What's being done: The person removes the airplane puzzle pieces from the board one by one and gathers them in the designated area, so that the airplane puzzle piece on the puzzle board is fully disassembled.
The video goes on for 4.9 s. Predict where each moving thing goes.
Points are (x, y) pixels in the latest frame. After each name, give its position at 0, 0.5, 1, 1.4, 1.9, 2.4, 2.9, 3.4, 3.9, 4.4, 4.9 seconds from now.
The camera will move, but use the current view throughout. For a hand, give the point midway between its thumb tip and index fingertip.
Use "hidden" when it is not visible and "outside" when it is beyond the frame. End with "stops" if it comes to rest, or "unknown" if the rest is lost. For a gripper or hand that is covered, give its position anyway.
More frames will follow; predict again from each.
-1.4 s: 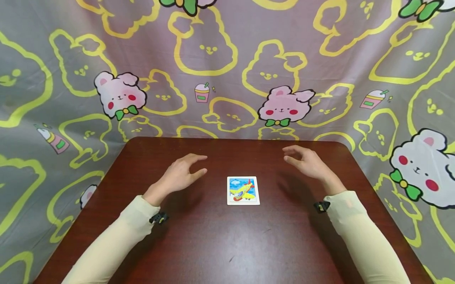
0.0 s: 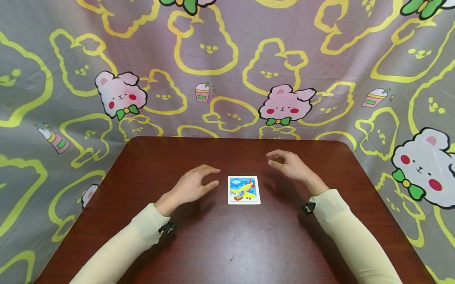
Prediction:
left hand: (219, 178) (222, 184) (227, 191) (230, 194) (234, 199) (236, 202) (238, 204) stops
right hand: (267, 159) (260, 165) (254, 168) (250, 170) (243, 173) (240, 175) (237, 177) stops

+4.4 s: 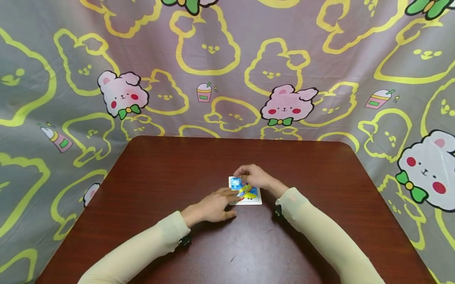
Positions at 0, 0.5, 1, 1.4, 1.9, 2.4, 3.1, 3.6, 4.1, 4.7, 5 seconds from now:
blue puzzle piece with white cloud: (236, 182) (236, 183) (236, 182) (235, 182) (235, 181) (238, 180) (250, 177) (262, 178) (267, 179) stops
right hand: (237, 178) (237, 178) (236, 178) (235, 179) (235, 180) (238, 178) (250, 176) (262, 175) stops

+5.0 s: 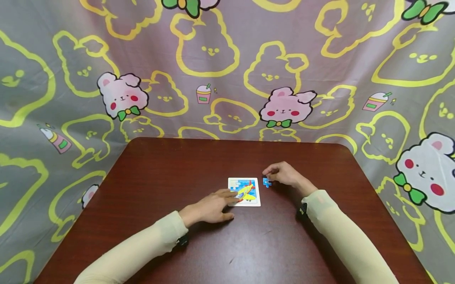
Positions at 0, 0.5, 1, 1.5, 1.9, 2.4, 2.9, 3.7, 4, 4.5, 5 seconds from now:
right hand: (265, 177) (256, 176) (249, 178) (245, 180) (243, 180) (243, 180) (243, 180) (243, 180) (243, 180) (243, 179) (249, 177)

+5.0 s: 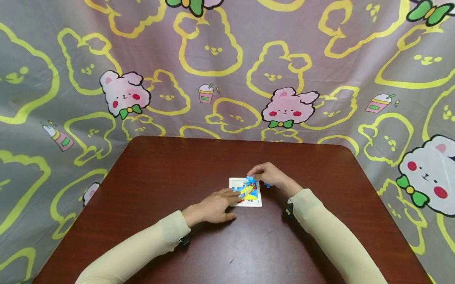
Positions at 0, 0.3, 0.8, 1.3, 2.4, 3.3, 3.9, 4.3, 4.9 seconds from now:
blue sky puzzle piece: (250, 180) (255, 179) (268, 179) (277, 180) (280, 182) hidden hidden hidden hidden
right hand: (250, 177) (255, 176) (268, 175) (278, 176) (281, 177) (255, 181) (248, 184) stops

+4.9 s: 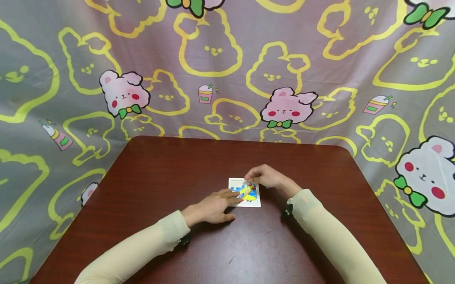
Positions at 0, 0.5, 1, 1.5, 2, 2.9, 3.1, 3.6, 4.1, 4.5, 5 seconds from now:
puzzle piece with red airplane tail: (252, 185) (252, 183) (252, 183) (252, 183) (251, 183) (253, 183) (255, 184) (265, 181) (277, 179) (286, 180) (292, 181)
right hand: (247, 181) (252, 181) (251, 185) (250, 187) (250, 186) (254, 182) (256, 182) (266, 176) (278, 175) (286, 175) (293, 177)

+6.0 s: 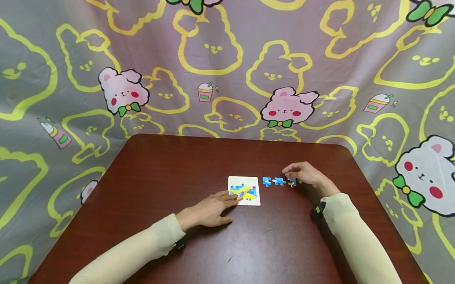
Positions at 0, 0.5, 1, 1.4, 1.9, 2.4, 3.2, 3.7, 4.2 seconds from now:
right hand: (285, 175) (271, 175) (259, 176) (248, 179) (240, 184) (237, 185) stops

